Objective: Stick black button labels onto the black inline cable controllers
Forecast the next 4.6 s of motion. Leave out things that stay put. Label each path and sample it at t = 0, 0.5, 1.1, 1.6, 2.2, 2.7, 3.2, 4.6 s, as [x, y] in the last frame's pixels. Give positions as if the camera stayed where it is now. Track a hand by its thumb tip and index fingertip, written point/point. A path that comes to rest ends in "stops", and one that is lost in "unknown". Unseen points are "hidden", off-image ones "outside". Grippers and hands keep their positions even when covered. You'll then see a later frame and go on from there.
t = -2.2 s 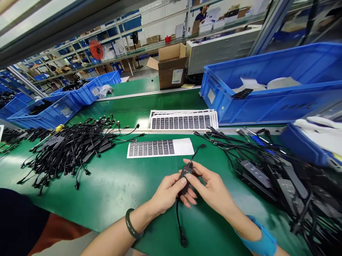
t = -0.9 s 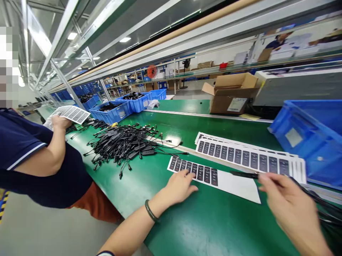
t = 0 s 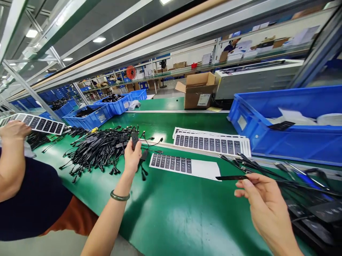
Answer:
black inline cable controller: [135, 140] [210, 187] [217, 199] [217, 200] [217, 201] [216, 196] [211, 200] outside
black button label: [231, 178] [233, 195] [224, 198] [223, 199] [221, 201] [218, 194] [213, 198] outside
left hand: [139, 141]/[139, 141] [223, 203]/[219, 184] [232, 219]/[233, 196] [231, 218]/[232, 195] [231, 217]/[232, 195] [233, 218]/[230, 200] [219, 196]/[220, 205] [175, 179]/[176, 169]
right hand: [242, 180]/[244, 177] [238, 183]/[239, 184] [225, 187]/[224, 188] [224, 188]/[224, 189] [223, 188]/[221, 188] [210, 197]/[216, 179] [220, 188]/[210, 183] [185, 156]/[188, 161]

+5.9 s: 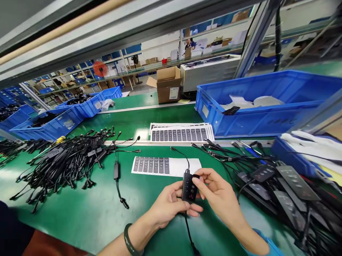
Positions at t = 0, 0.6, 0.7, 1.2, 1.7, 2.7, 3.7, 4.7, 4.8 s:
black inline cable controller: [187, 187] [189, 190] [189, 190] [190, 190] [190, 190] [190, 191] [197, 183] hidden hidden
black button label: [167, 166] [167, 166] [167, 166] [167, 166] [167, 166] [167, 166] [167, 166] [163, 172] [172, 172]
left hand: [198, 208]/[197, 186] [198, 209]/[197, 186] [197, 209]/[197, 186] [198, 209]/[197, 186] [199, 208]/[197, 186] [199, 203]/[198, 189] [190, 189]/[196, 191] [147, 176]/[149, 168] [133, 170]/[132, 162]
right hand: [194, 178]/[195, 176] [191, 180]/[192, 178] [191, 180]/[192, 179] [191, 180]/[193, 179] [191, 180]/[193, 179] [187, 184]/[195, 167] [198, 171]/[193, 159] [173, 162]/[174, 165] [184, 164]/[184, 166]

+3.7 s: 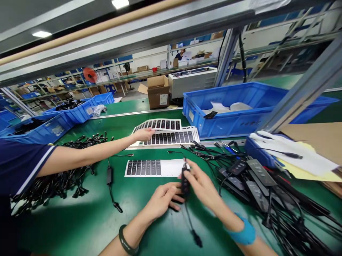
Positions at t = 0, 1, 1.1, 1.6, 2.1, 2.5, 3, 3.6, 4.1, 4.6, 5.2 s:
black inline cable controller: [185, 181] hidden hidden hidden [254, 196] stops
black inline cable controller: [110, 176] [110, 176] [113, 174] [132, 161] [172, 188] [173, 189] [174, 190] [174, 190] [174, 190] [174, 187] [172, 191]
black button label: [185, 181] hidden hidden hidden [254, 196] stops
black button label: [158, 167] [158, 170] [166, 169] [180, 169] [177, 185] [174, 188] [174, 188] [174, 189] [175, 190] [174, 186] [173, 189]
left hand: [179, 186]/[185, 188] [140, 178]/[142, 171] [126, 174]/[125, 166] [129, 158]/[135, 156] [181, 207]/[179, 180] [181, 205]/[180, 182] [181, 204]/[181, 182] [180, 201]/[181, 182] [182, 204]/[181, 183] [182, 205]/[183, 194] [176, 190]/[180, 193]
right hand: [185, 169]/[182, 159] [164, 162]/[164, 166] [173, 164]/[174, 166] [186, 168]/[188, 164] [176, 175]/[178, 175] [174, 179]/[175, 178] [174, 179]/[176, 179] [175, 180]/[175, 179] [174, 181]/[175, 178] [168, 194]/[169, 176] [172, 183]/[169, 171]

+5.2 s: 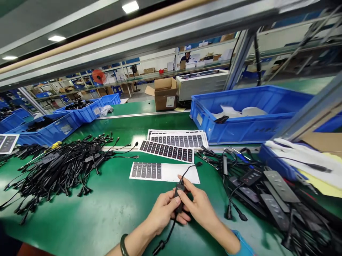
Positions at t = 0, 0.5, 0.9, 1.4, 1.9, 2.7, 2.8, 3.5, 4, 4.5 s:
black inline cable controller: hidden hidden hidden [87, 163] [89, 162] [164, 179] [167, 180] [182, 194] stops
black button label: [159, 171] [159, 171] [160, 172] [181, 176] [183, 177] [186, 179] [186, 181] [185, 195] stops
left hand: [184, 196]/[187, 200] [144, 185]/[146, 174] [144, 185]/[147, 176] [109, 160]/[106, 157] [104, 160]/[106, 159] [175, 184]/[172, 183] [178, 188]/[173, 186] [189, 211]/[188, 193] stops
right hand: [179, 189]/[175, 176] [242, 156]/[241, 150] [160, 166]/[159, 166] [186, 175]/[188, 172] unknown

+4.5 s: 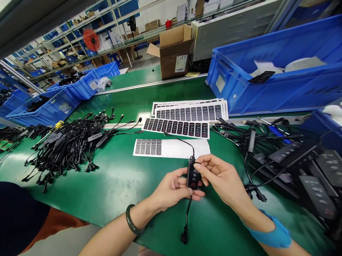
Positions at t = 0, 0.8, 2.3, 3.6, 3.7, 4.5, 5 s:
black inline cable controller: hidden hidden hidden hidden hidden [87, 144] [152, 145]
black button label: [159, 147] [159, 147] [159, 147] [159, 147] [159, 147] [180, 148] [200, 148]
left hand: [202, 193]/[200, 171] [201, 192]/[199, 172] [201, 185]/[200, 188] [144, 161]/[150, 151] [143, 161]/[149, 150] [105, 139]/[101, 137] [158, 155]/[155, 142]
right hand: [193, 164]/[196, 165] [194, 164]/[196, 165] [189, 167]/[191, 170] [221, 133]/[216, 128] [194, 137]/[190, 133] unknown

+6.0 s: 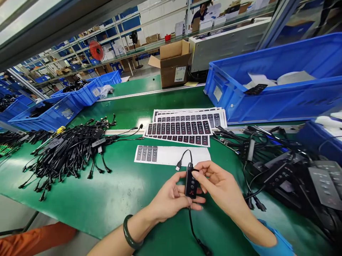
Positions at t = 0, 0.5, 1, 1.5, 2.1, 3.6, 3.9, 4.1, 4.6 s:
black inline cable controller: hidden hidden hidden hidden hidden hidden [101, 142] [106, 135] [180, 172]
black button label: [154, 154] [154, 154] [154, 154] [154, 154] [154, 154] hidden [183, 167] [191, 162] [199, 171]
left hand: [201, 203]/[194, 176] [201, 201]/[194, 176] [201, 201]/[194, 177] [202, 205]/[198, 185] [192, 183]/[193, 187] [114, 141]/[109, 138] [100, 145]/[98, 142] [109, 138]/[106, 131] [191, 188]/[185, 170]
right hand: [193, 171]/[194, 172] [192, 172]/[194, 172] [192, 173]/[194, 173] [183, 188]/[184, 165] [188, 177]/[183, 163] unknown

